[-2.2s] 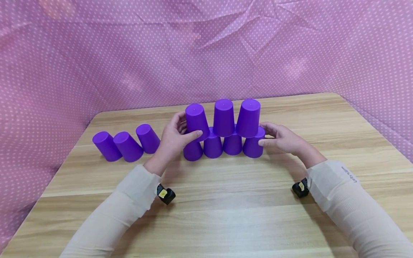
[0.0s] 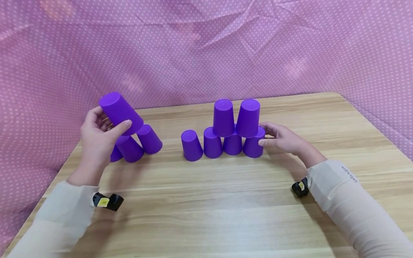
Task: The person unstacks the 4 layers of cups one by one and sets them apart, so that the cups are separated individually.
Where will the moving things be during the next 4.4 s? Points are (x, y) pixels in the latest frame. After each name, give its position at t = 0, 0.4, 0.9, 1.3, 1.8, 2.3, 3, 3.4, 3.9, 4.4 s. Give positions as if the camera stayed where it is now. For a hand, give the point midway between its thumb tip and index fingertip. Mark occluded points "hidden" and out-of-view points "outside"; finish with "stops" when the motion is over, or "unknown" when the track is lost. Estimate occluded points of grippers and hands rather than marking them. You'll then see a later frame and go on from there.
purple plastic cup: (121, 113) (110, 125) (103, 136) (99, 146) (103, 156) (107, 160) stops
left hand: (119, 115) (108, 126) (101, 138) (95, 147) (100, 155) (103, 158) (104, 161) (105, 161) (101, 157) (95, 146)

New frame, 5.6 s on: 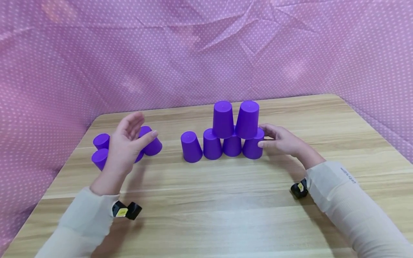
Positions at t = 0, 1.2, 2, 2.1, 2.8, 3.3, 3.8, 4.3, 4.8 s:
purple plastic cup: (223, 119) (223, 119) (224, 119) (224, 118) (223, 118) (214, 112) (191, 108) (166, 112) (148, 122)
left hand: (146, 123) (206, 120) (221, 116) (222, 116) (220, 115) (211, 109) (188, 104) (163, 110) (145, 119)

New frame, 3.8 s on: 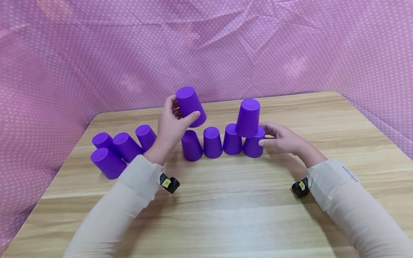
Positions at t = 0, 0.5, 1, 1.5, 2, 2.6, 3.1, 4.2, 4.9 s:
purple plastic cup: (191, 107) (165, 111) (147, 121) (143, 138) (141, 150) (140, 153) (137, 153) stops
left hand: (187, 104) (162, 109) (144, 119) (139, 136) (136, 148) (134, 150) (133, 150) (128, 139) (151, 123)

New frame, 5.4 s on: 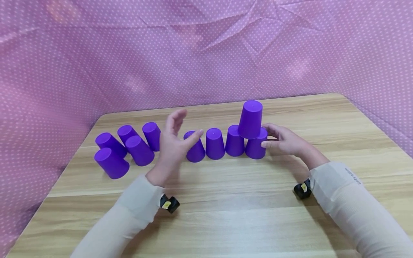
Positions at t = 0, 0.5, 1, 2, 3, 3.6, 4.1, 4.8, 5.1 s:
purple plastic cup: (251, 119) (251, 119) (251, 119) (251, 118) (236, 113) (211, 113) (193, 115) (156, 129) (139, 137)
left hand: (191, 120) (226, 122) (243, 121) (248, 118) (232, 114) (208, 115) (191, 116) (153, 129) (136, 138)

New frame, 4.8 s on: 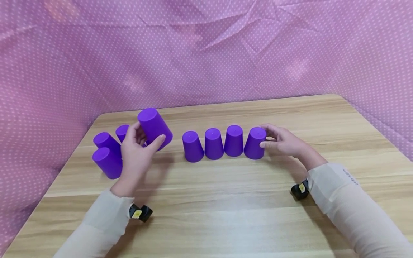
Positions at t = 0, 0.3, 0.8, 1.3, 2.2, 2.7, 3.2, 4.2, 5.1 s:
purple plastic cup: (155, 128) (137, 136) (122, 153) (125, 161) (127, 160) stops
left hand: (152, 128) (134, 137) (120, 153) (122, 160) (122, 160) (122, 158) (121, 157) (129, 133) (183, 132)

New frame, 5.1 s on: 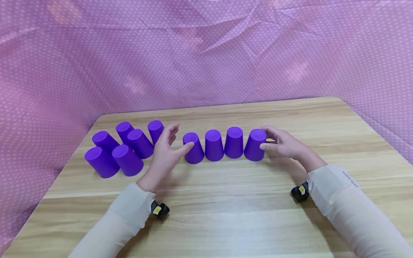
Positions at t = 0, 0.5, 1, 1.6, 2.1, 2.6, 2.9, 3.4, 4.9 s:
purple plastic cup: (193, 148) (193, 148) (193, 148) (191, 148) (177, 144) (152, 150) (142, 161) (115, 173) (106, 174)
left hand: (183, 133) (192, 136) (192, 138) (190, 138) (175, 134) (149, 139) (138, 150) (111, 163) (95, 157)

